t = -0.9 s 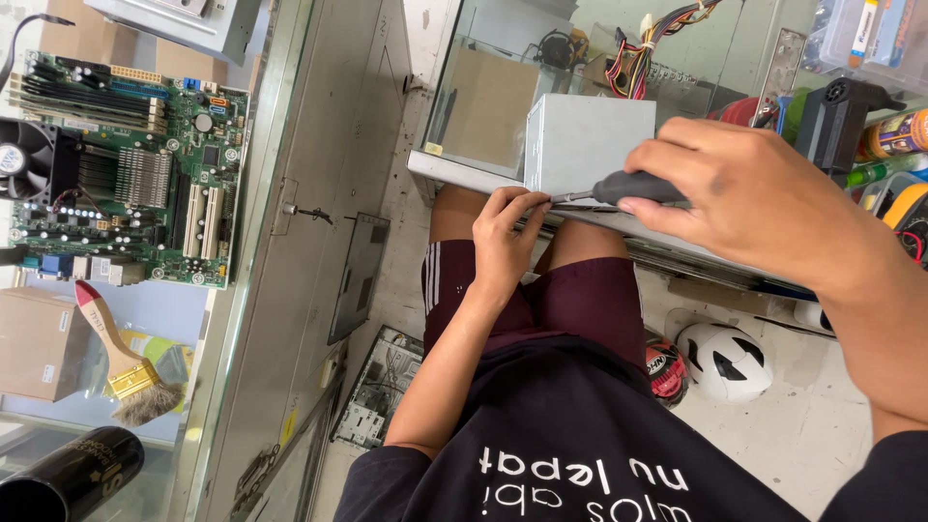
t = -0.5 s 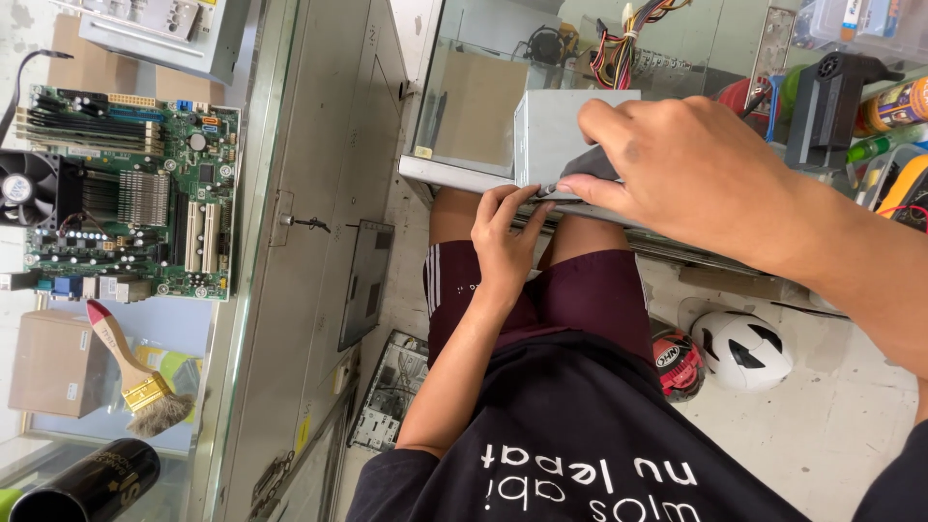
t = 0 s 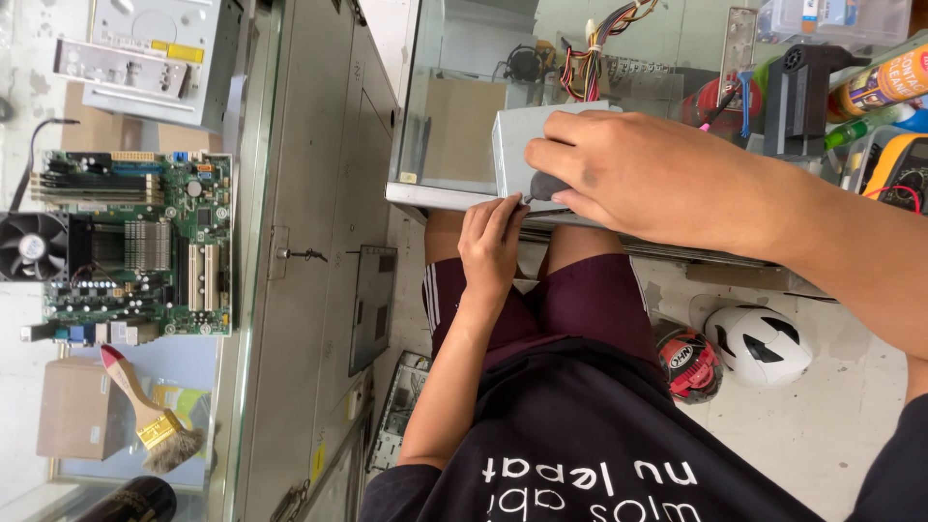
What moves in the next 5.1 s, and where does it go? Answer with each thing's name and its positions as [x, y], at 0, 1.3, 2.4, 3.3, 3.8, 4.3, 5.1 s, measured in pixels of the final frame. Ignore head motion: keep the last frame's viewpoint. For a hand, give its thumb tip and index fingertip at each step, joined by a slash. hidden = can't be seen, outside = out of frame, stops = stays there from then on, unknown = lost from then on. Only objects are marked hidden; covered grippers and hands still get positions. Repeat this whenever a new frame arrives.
left hand: [523, 206]/[517, 197] [515, 213]/[509, 216] [507, 217]/[507, 214] [503, 218]/[505, 216] [505, 216]/[505, 214] [512, 213]/[507, 207] [501, 221]/[491, 194]
right hand: [564, 208]/[561, 178] [618, 225]/[581, 208] [585, 202]/[561, 233] [573, 199]/[572, 212] [532, 235]/[559, 198] [535, 231]/[563, 194] [609, 200]/[563, 210]

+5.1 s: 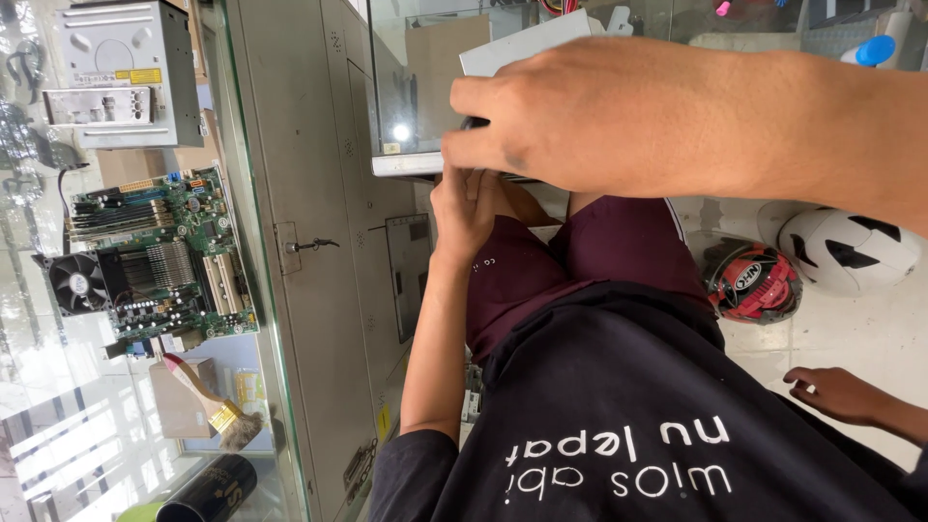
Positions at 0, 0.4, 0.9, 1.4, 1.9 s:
screwdriver with dark gray handle: [473, 126] [479, 137] [486, 152] hidden hidden
left hand: [488, 173]/[471, 145] [491, 161]/[485, 164] [491, 163]/[489, 166] [511, 166]/[504, 143] [492, 168]/[483, 178]
right hand: [571, 131]/[516, 155] [555, 145]/[502, 142] [541, 94]/[532, 120] [499, 125]/[548, 105] [497, 158]/[543, 121]

